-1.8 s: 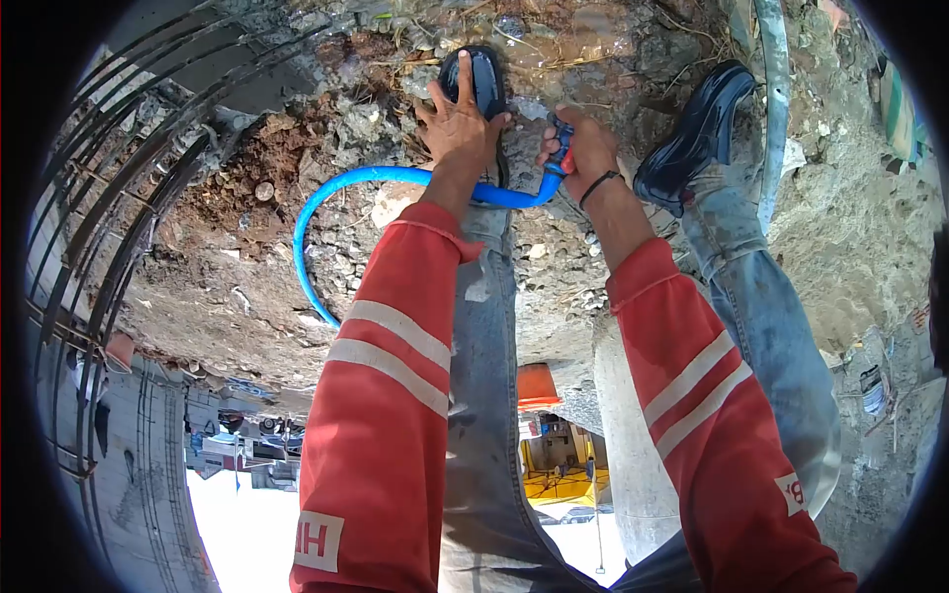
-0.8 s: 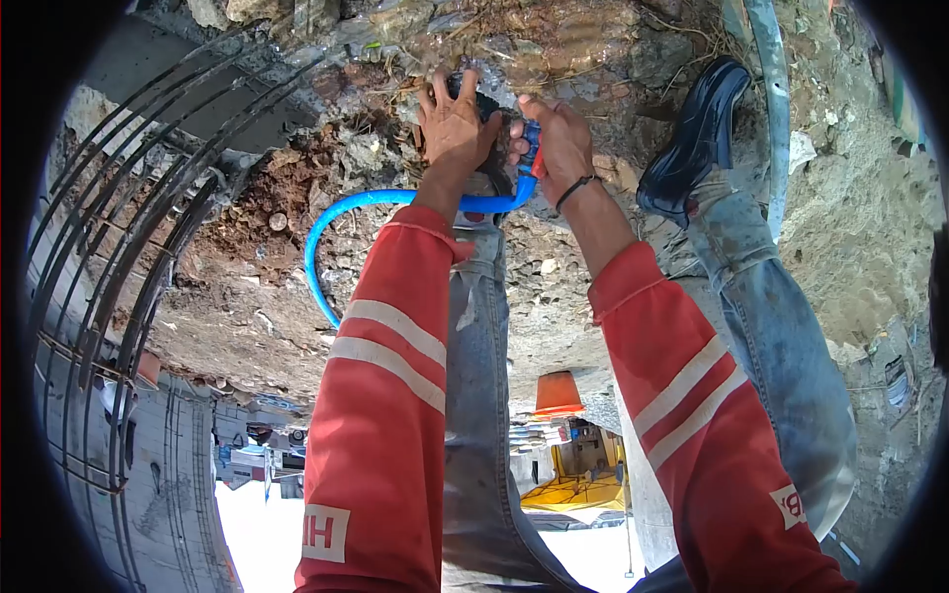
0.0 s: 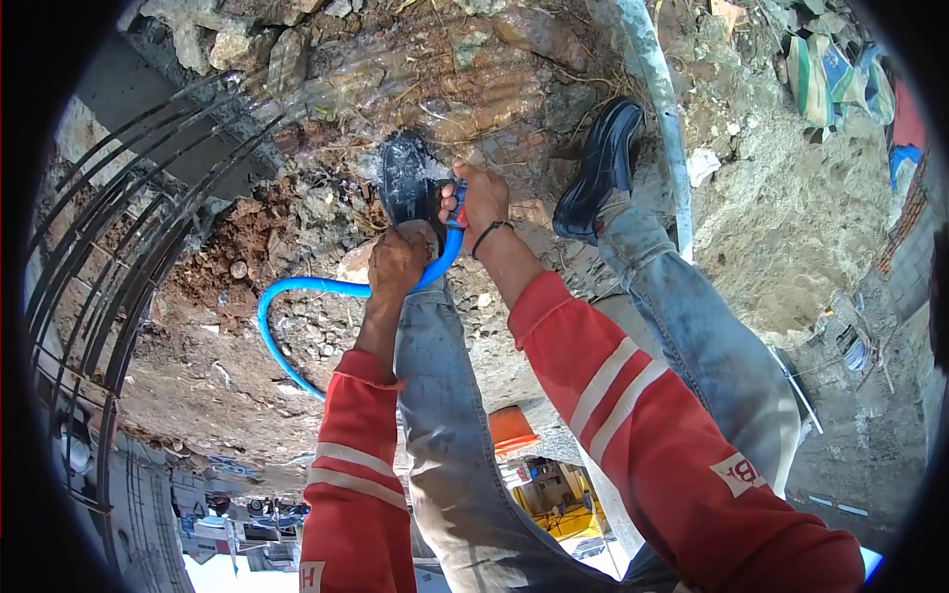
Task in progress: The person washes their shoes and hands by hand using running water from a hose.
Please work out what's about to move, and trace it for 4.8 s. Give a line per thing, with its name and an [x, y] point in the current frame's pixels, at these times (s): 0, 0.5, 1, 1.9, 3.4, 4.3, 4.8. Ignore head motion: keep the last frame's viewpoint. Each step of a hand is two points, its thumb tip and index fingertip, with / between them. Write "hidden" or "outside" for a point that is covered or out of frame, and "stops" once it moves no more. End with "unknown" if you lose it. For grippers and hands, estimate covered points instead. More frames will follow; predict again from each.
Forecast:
blue hose with red-handled tap nozzle: [457, 215] [463, 203] [454, 188] [533, 184] [595, 102] [603, 107] [610, 111]
left hand: [432, 234]/[415, 238] [467, 230]/[456, 214] [468, 205]/[449, 188] [572, 83]/[561, 114] [587, 72]/[583, 118] [596, 73]/[593, 120] [601, 82]/[599, 128]
right hand: [464, 157]/[460, 163] [440, 60]/[431, 79] [424, 79]/[447, 86] [581, 96]/[587, 97] [600, 135]/[622, 100] [626, 106]/[630, 102] [622, 122]/[629, 121]

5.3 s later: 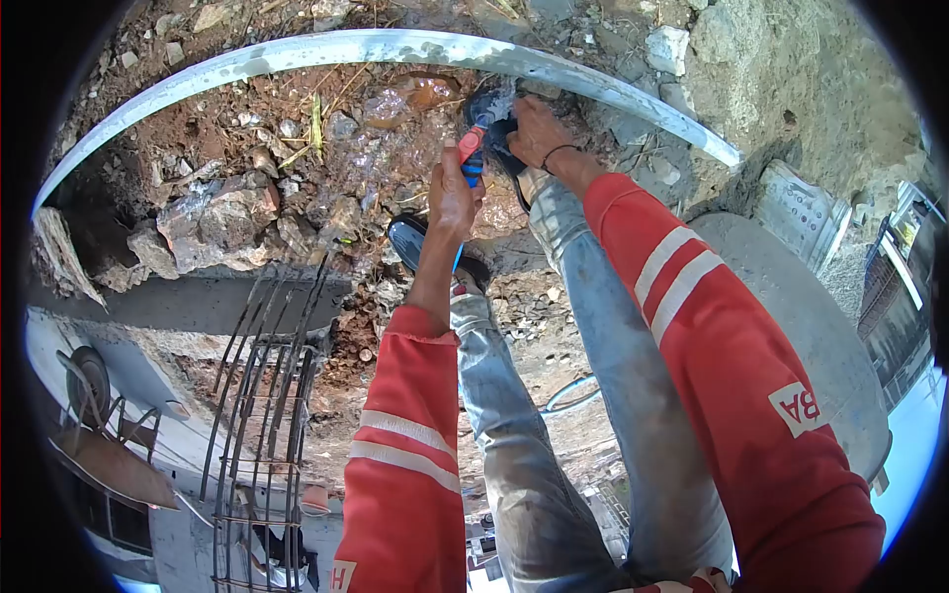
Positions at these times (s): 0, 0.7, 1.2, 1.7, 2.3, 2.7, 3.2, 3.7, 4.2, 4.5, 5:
blue hose with red-handled tap nozzle: [473, 148] [484, 144] [467, 151] [458, 149] [461, 157] [451, 153] [431, 153] [395, 167] [346, 226] [382, 284] [381, 285]
left hand: [443, 135]/[478, 167] [458, 130]/[488, 169] [438, 132]/[479, 167] [428, 134]/[472, 169] [431, 136]/[472, 174] [418, 136]/[466, 169] [398, 140]/[446, 169] [361, 154]/[411, 187] [320, 223]/[361, 249] [357, 277]/[387, 301] [359, 287]/[395, 299]
right hand: [514, 131]/[516, 108] [520, 175]/[519, 130] [523, 191]/[523, 138] [511, 194]/[503, 138] [500, 186]/[515, 132] [507, 182]/[511, 127] [507, 197]/[506, 141] [510, 168]/[508, 132] [377, 181]/[379, 176] [432, 280]/[414, 264] [420, 299]/[406, 268]

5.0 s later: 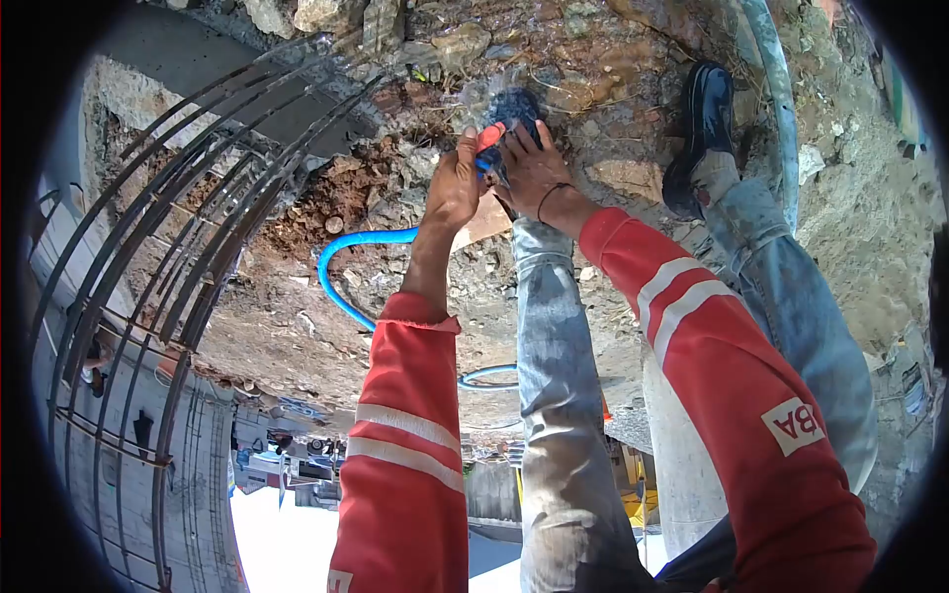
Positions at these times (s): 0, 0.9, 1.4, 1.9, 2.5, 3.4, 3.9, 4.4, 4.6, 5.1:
blue hose with red-handled tap nozzle: [488, 144] [466, 146] [464, 154] [449, 144] [461, 129] [451, 173] [445, 144] [475, 130] [513, 149] [537, 113]
left hand: [468, 125]/[479, 174] [437, 124]/[472, 167] [436, 138]/[471, 177] [418, 127]/[463, 161] [425, 109]/[475, 150] [419, 163]/[466, 184] [409, 134]/[459, 160] [437, 110]/[486, 151] [474, 126]/[521, 160] [519, 100]/[538, 117]
right hand: [504, 195]/[507, 148] [514, 196]/[514, 150] [503, 188]/[495, 149] [513, 192]/[507, 135] [516, 168]/[508, 130] [511, 145]/[503, 136] [530, 161]/[517, 147] [532, 103]/[530, 107] [491, 24]/[484, 45] [568, 2]/[529, 23]

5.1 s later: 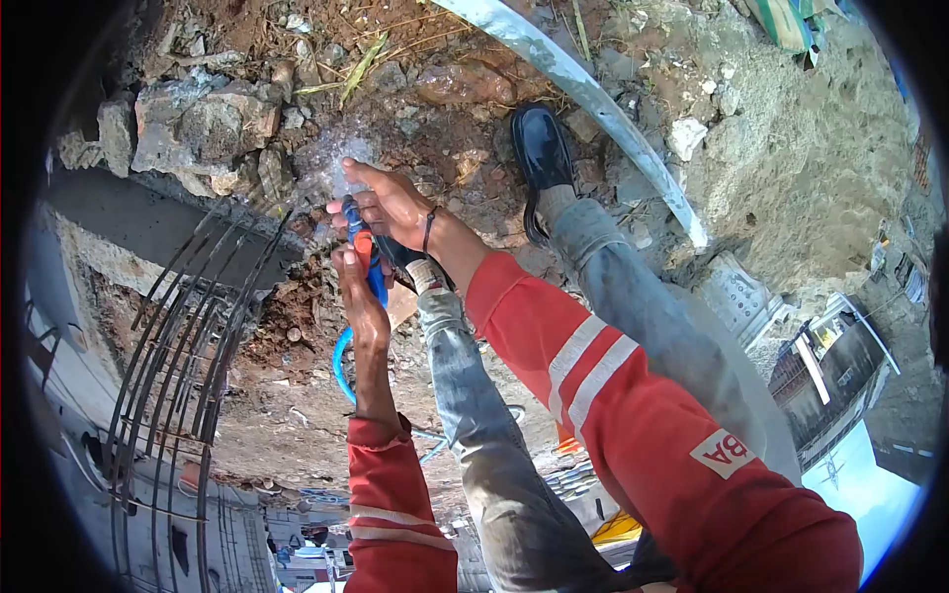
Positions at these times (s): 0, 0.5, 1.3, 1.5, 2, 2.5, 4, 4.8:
blue hose with red-handled tap nozzle: [363, 246] [428, 198] [580, 164] [581, 167] [567, 164] [576, 148] [603, 201] [604, 176]
left hand: [343, 248]/[370, 244] [467, 110]/[471, 122] [579, 160]/[541, 182] [584, 163]/[539, 185] [558, 183]/[536, 179] [570, 150]/[545, 182] [599, 196]/[576, 220] [601, 171]/[578, 198]
right hand: [337, 174]/[338, 181] [410, 178]/[432, 178] [591, 216]/[582, 185] [591, 221]/[585, 191] [569, 230]/[582, 190] [571, 227]/[582, 189] [551, 259]/[571, 230] [567, 254]/[587, 221]

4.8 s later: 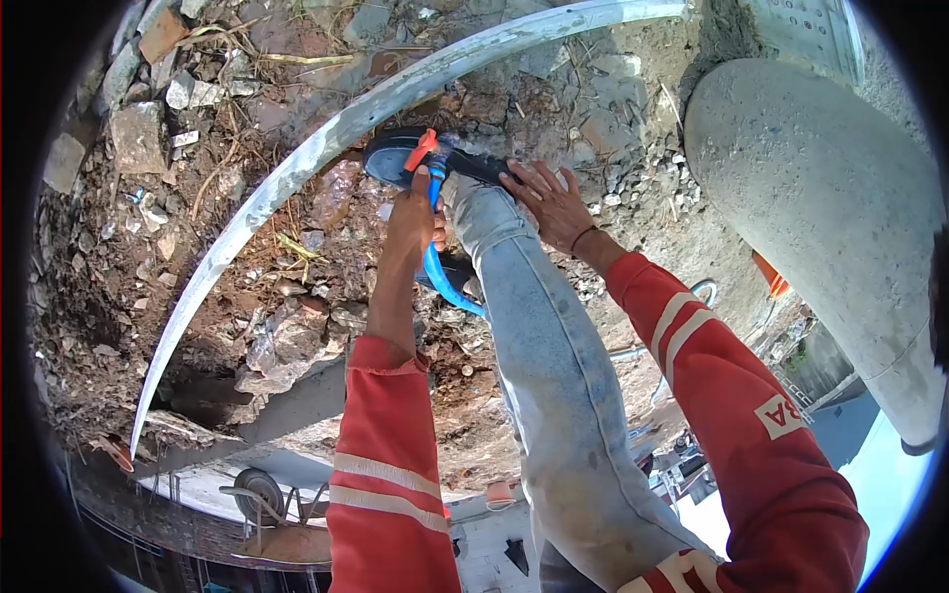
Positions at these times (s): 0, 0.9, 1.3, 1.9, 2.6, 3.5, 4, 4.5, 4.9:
blue hose with red-handled tap nozzle: [430, 154] [365, 160] [345, 178] [333, 193] [295, 246] [301, 251] [299, 251] [297, 263] [298, 263]
left hand: [421, 158]/[434, 202] [355, 173]/[385, 202] [340, 191]/[373, 215] [326, 207]/[365, 224] [289, 258]/[330, 263] [298, 263]/[340, 262] [300, 266]/[342, 259] [298, 277]/[339, 268] [298, 275]/[338, 265]
right hand: [521, 207]/[498, 168] [437, 142]/[390, 134] [461, 141]/[404, 146] [436, 140]/[374, 151] [428, 162]/[369, 162] [388, 190]/[362, 167] [372, 168]/[365, 158] [368, 171]/[367, 175] [364, 180]/[368, 172]

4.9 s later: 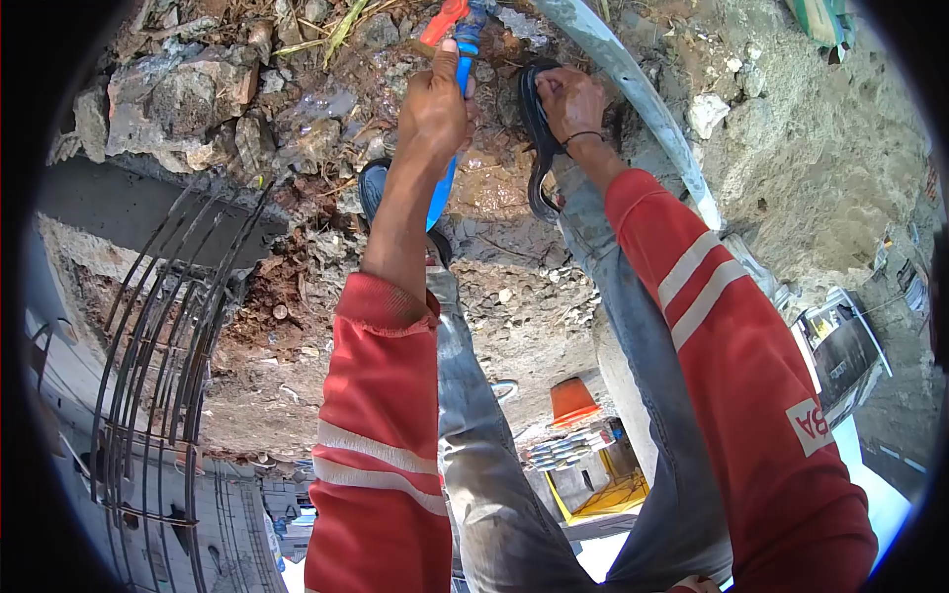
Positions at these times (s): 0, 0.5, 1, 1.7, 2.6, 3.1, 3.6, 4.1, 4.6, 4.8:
blue hose with red-handled tap nozzle: [461, 30] [499, 52] [474, 45] [463, 42] [473, 53] [481, 105] [445, 124] [390, 152] [411, 177] [460, 170]
left hand: [442, 35]/[469, 89] [487, 59]/[487, 105] [458, 53]/[480, 113] [443, 49]/[469, 108] [462, 65]/[471, 117] [473, 123]/[477, 160] [444, 154]/[450, 162] [412, 174]/[424, 166] [386, 68]/[419, 76] [396, 153]/[367, 131]
right hand: [536, 77]/[540, 77] [543, 73]/[546, 70] [533, 124]/[532, 76] [529, 127]/[544, 64] [528, 123]/[546, 69] [513, 101]/[538, 55] [416, 56]/[405, 63] [346, 72]/[332, 86] [388, 169]/[407, 150] [425, 132]/[437, 134]

